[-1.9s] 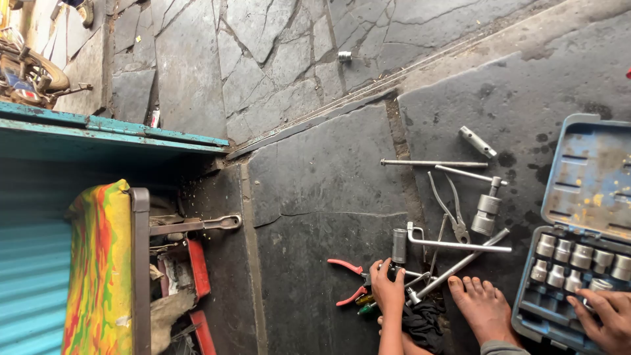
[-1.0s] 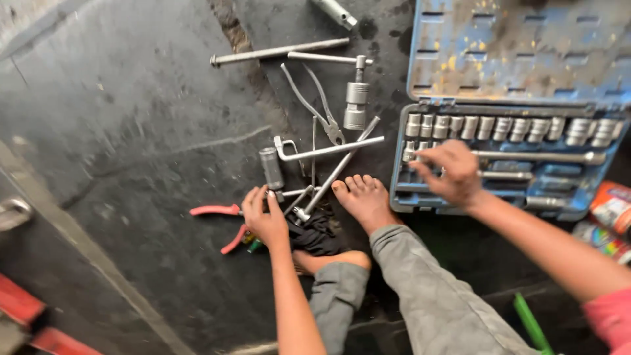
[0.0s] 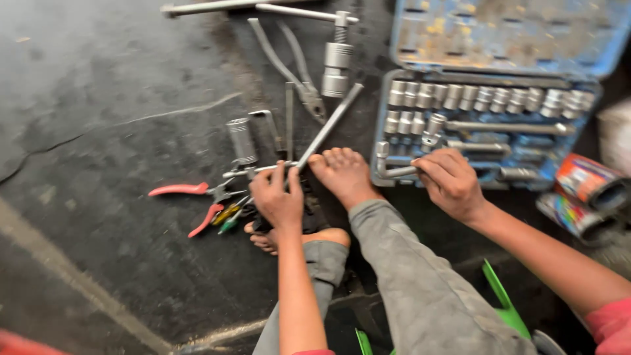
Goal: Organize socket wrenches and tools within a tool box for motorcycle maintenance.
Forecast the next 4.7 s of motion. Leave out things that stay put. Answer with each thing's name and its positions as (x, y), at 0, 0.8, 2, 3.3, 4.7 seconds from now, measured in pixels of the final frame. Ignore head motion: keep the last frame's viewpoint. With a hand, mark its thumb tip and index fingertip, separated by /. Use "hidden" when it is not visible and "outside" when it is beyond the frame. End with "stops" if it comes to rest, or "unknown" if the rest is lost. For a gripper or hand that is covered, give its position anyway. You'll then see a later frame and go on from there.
L-shaped socket wrench: (434, 168) (469, 151) (463, 153) (552, 199) (578, 205)
left hand: (293, 168)/(281, 163) (287, 175)/(275, 173) (359, 197)/(343, 187) (452, 193)/(459, 173) (469, 216)/(486, 187)
right hand: (421, 170)/(416, 160) (452, 158)/(447, 147) (346, 159)/(336, 143) (485, 202)/(491, 193) (542, 215)/(538, 201)

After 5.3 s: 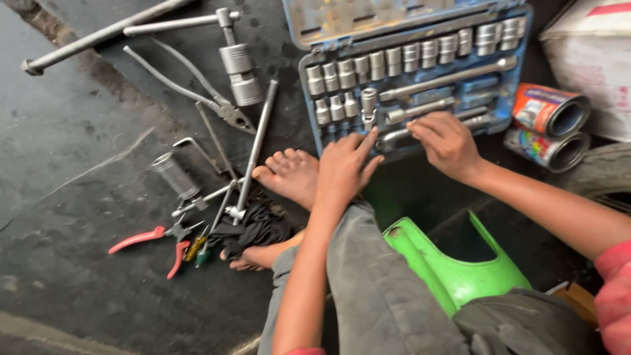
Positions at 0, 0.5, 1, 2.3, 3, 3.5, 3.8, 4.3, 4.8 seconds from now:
L-shaped socket wrench: (434, 128) (400, 137) (393, 141) (226, 140) (233, 116) stops
sliding T-handle bar: (256, 148) (256, 148) (242, 145) (163, 131) (376, 159) (433, 167) (443, 142) (443, 134) (427, 129)
short socket extension bar: (419, 109) (419, 109) (419, 109) (419, 109) (457, 110) (486, 133) (540, 131) (480, 127) (460, 130)
left hand: (381, 159)/(378, 127) (369, 157)/(364, 127) (240, 194)/(223, 193) (243, 247)/(240, 243) (328, 200)/(300, 207) (382, 177)/(363, 175) (394, 163)/(373, 157) (388, 153)/(393, 136) (363, 153)/(366, 131)
right hand: (417, 132)/(410, 123) (394, 130)/(399, 122) (404, 127)/(408, 124) (256, 165)/(243, 155) (479, 110)/(482, 102) (484, 140)/(486, 130) (530, 121)/(531, 122) (473, 130)/(485, 122) (462, 133)/(463, 120)

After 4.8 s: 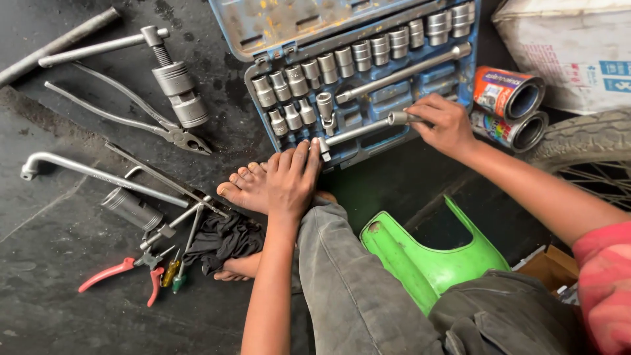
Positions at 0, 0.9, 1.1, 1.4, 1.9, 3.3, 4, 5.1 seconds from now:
sliding T-handle bar: (370, 129) (369, 135) (371, 130) (386, 125) (405, 119) (402, 113) (407, 110) (402, 112)
short socket extension bar: (412, 118) (400, 126) (396, 125) (418, 116) (447, 91) (443, 111) (406, 119) (407, 116)
left hand: (317, 162)/(315, 141) (325, 166)/(307, 146) (314, 163)/(298, 145) (326, 157)/(317, 140) (338, 160)/(346, 144) (335, 147)/(338, 134) (347, 148)/(363, 125) (336, 147)/(342, 122)
right hand: (412, 123)/(409, 110) (398, 128)/(396, 118) (397, 129)/(395, 118) (424, 118)/(420, 109) (437, 98)/(448, 89) (434, 109)/(449, 100) (403, 126)/(402, 114) (402, 122)/(400, 110)

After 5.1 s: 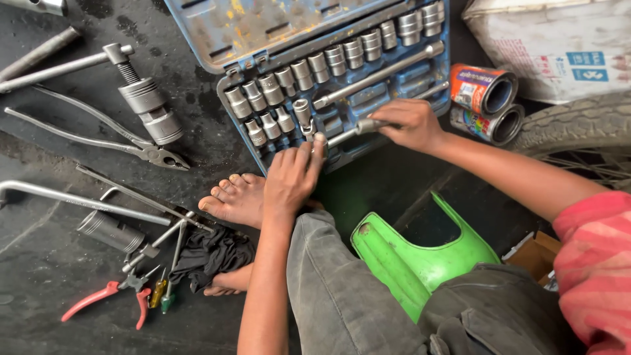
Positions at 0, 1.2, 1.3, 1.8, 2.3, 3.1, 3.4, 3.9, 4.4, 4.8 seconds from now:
sliding T-handle bar: (375, 120) (367, 140) (368, 137) (341, 149) (355, 129) (363, 127) (373, 85) (376, 67) (374, 58) (374, 62)
short socket extension bar: (380, 124) (391, 71) (390, 64) (309, 117) (118, 234) (177, 164) stops
long socket extension bar: (379, 76) (372, 77) (374, 72) (291, 133) (118, 231) (140, 211) stops
chrome universal joint socket: (305, 118) (305, 118) (305, 118) (305, 118) (305, 118) (305, 118) (305, 118) (308, 104) (311, 89) (309, 104)
left hand: (312, 159)/(315, 133) (332, 180)/(321, 165) (334, 179)/(321, 165) (325, 176)/(314, 165) (316, 172)/(300, 152) (323, 161)/(320, 151) (342, 129)/(325, 101) (315, 112)/(307, 74) (321, 109)/(293, 56) (314, 113)/(294, 69)
right hand: (377, 129)/(374, 118) (386, 89)/(389, 61) (386, 89)/(393, 59) (331, 122)/(318, 103) (143, 212)/(138, 207) (383, 130)/(363, 113) (393, 84)/(378, 71) (393, 66)/(384, 53) (329, 91)/(312, 62) (332, 85)/(316, 67)

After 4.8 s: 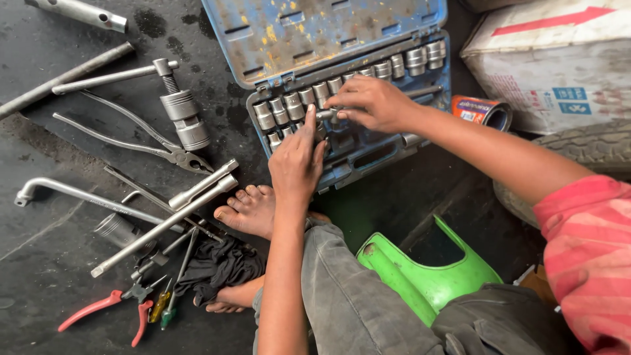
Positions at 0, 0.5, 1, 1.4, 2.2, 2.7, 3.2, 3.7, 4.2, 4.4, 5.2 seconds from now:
sliding T-handle bar: (380, 104) (378, 105) (376, 104) (376, 103) (373, 101) (379, 102) (381, 103) (384, 101) (374, 103) (381, 100) (382, 74)
chrome universal joint socket: (320, 136) (314, 168) (313, 169) (310, 174) (313, 180) (310, 171) (337, 168) (342, 171) (329, 153) (325, 133) (321, 122)
left hand: (324, 144)/(311, 105) (316, 171)/(310, 155) (318, 165)/(309, 151) (323, 170)/(314, 158) (324, 178)/(302, 142) (320, 166)/(304, 134) (322, 152)/(312, 133) (326, 155)/(318, 126) (320, 158)/(309, 126) (338, 159)/(309, 121) (318, 139)/(314, 115)
right hand: (342, 120)/(329, 104) (345, 123)/(340, 109) (343, 120)/(344, 109) (349, 137)/(333, 111) (357, 115)/(338, 101) (360, 123)/(339, 103) (348, 131)/(343, 112) (337, 127)/(343, 109) (355, 127)/(350, 105) (362, 122)/(349, 100) (372, 82)/(379, 71)

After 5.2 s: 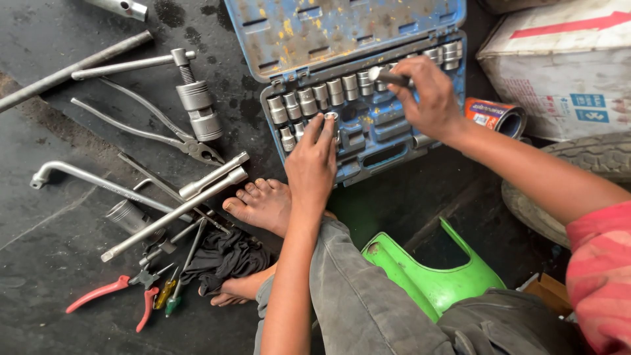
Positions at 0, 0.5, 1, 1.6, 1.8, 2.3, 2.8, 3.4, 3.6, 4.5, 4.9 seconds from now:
sliding T-handle bar: (399, 79) (388, 119) (395, 125) (376, 125) (372, 123) (379, 122) (382, 127) (221, 256) (212, 267) (67, 181) (95, 179)
long socket extension bar: (175, 214) (175, 214) (175, 214) (175, 214) (175, 214) (175, 214) (175, 214) (175, 214) (175, 214) (183, 227) (136, 284)
chrome universal joint socket: (331, 123) (332, 145) (334, 137) (323, 129) stops
left hand: (331, 139)/(329, 115) (342, 152)/(332, 141) (337, 170)/(337, 166) (329, 166)/(332, 155) (327, 167)/(328, 154) (322, 163)/(322, 156) (317, 173)/(316, 150) (164, 271)/(206, 237) (157, 275)/(187, 258) (160, 250)/(150, 249) (128, 293)/(107, 306)
right hand: (388, 86)/(397, 76) (371, 120)/(382, 108) (368, 120)/(384, 113) (335, 139)/(338, 121) (328, 140)/(324, 118) (347, 138)/(329, 120) (339, 145)/(337, 118) (241, 266)/(180, 230) (257, 272)/(203, 225) (174, 180)/(138, 167) (204, 201)/(185, 191)

